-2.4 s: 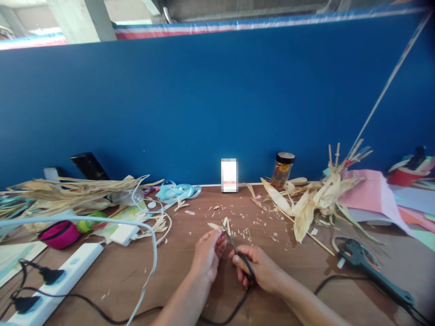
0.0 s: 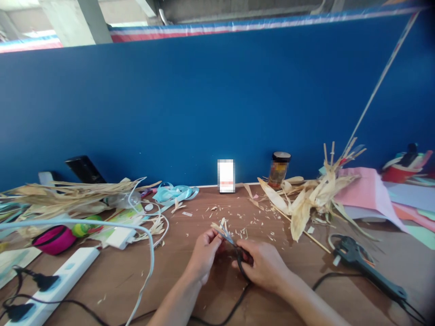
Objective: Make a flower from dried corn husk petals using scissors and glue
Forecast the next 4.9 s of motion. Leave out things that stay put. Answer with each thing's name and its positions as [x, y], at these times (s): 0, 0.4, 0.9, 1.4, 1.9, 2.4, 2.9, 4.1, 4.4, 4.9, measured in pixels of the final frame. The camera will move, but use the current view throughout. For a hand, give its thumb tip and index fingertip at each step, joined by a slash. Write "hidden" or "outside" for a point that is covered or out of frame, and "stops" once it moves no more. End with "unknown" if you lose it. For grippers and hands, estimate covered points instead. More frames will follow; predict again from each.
black-handled scissors: [236, 248] [238, 249] [237, 248] [235, 249] [234, 249] [245, 230] [246, 240] [258, 226] [256, 231] [258, 236]
stack of corn husk petals: [217, 229] [219, 229] [219, 230] [219, 230] [218, 231] [218, 229] [226, 236] [215, 228] [216, 229] [219, 230]
left hand: [226, 234]/[226, 236] [228, 235]/[226, 240] [228, 237]/[226, 241] [229, 237]/[225, 242] [228, 236]/[224, 242] [225, 233]/[225, 239] [233, 237]/[231, 246] [222, 231]/[221, 233] [222, 232]/[222, 233] [226, 234]/[226, 237]
right hand: [237, 263]/[243, 259] [237, 264]/[242, 260] [236, 263]/[243, 259] [236, 262]/[242, 258] [236, 262]/[241, 258] [247, 243]/[248, 231] [236, 248]/[240, 233] [259, 237]/[262, 221] [259, 239]/[259, 232] [264, 231]/[261, 232]

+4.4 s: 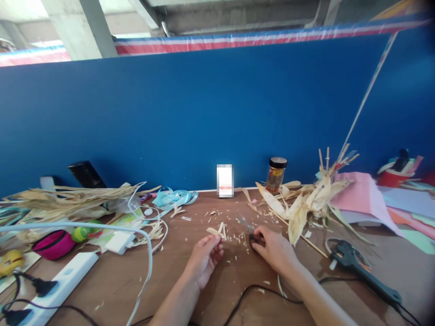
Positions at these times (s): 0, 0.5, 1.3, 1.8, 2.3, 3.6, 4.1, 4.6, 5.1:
black-handled scissors: [252, 235] [254, 238] [264, 236] stops
stack of corn husk petals: [215, 233] [218, 234] [232, 251] [244, 235] [244, 233] [241, 239] [238, 247] [236, 244] [235, 243]
left hand: [221, 236]/[220, 237] [224, 238]/[224, 241] [239, 253]/[238, 250] [218, 234]/[221, 235] [230, 246]/[224, 227] [242, 240]/[248, 241] [240, 246]/[241, 250] [240, 247]/[239, 248] [242, 249]/[239, 248]
right hand: [257, 243]/[257, 236] [262, 235]/[260, 236] [240, 248]/[239, 252] [251, 232]/[250, 237] [252, 231]/[251, 232] [246, 236]/[242, 233] [241, 239]/[241, 247] [240, 243]/[240, 238] [240, 244]/[239, 237]

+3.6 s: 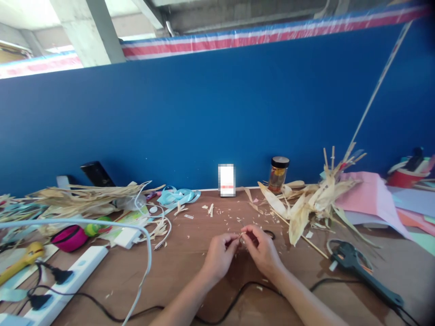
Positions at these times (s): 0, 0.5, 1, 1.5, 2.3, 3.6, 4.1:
stack of corn husk petals: [241, 238] [237, 245] [236, 242] [234, 242] [213, 241] stops
left hand: [241, 239]/[247, 240] [239, 244]/[240, 248] stops
right hand: [244, 235]/[241, 232] [240, 238]/[240, 245] [239, 241]/[239, 237] stops

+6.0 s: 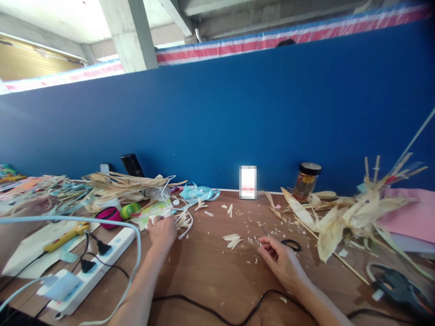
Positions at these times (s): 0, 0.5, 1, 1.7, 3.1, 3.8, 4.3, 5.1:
left hand: [174, 221]/[177, 221] [174, 219]/[176, 217] [170, 226]/[172, 226] [173, 227]/[177, 227] [200, 226]/[198, 223] [193, 217]/[195, 217] [172, 220]/[174, 222] [169, 217]/[171, 215]

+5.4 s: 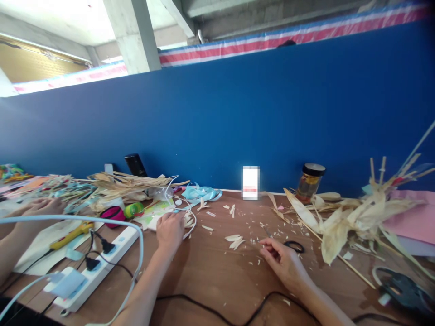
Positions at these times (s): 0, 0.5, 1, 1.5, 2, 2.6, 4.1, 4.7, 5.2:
bunch of corn husk offcuts: [188, 221] [188, 221] [188, 221] [188, 221] [183, 218] [205, 207] stops
left hand: [182, 219]/[185, 214] [178, 217]/[181, 215] [179, 228]/[177, 231] [177, 229]/[176, 235] [173, 224]/[173, 229] [198, 211]/[197, 214] [181, 220]/[181, 220] [185, 213]/[184, 218] [195, 201]/[192, 208]

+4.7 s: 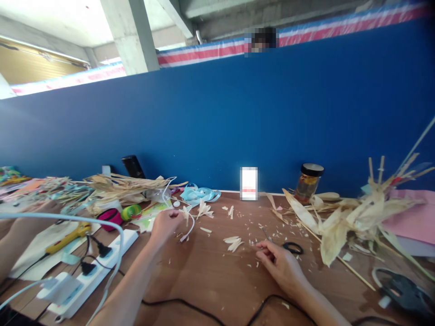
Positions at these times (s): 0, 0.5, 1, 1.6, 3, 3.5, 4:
left hand: [182, 215]/[182, 220] [193, 203]/[191, 209] [215, 228]/[217, 228] [238, 247]/[242, 244] [229, 243]/[231, 245] [227, 241]/[228, 244] [226, 236]/[231, 235]
right hand: [260, 252]/[257, 248] [261, 253]/[257, 248] [264, 247]/[260, 246] [305, 227]/[299, 227] [289, 253]/[285, 249] [243, 251]/[243, 245] [246, 247]/[246, 248]

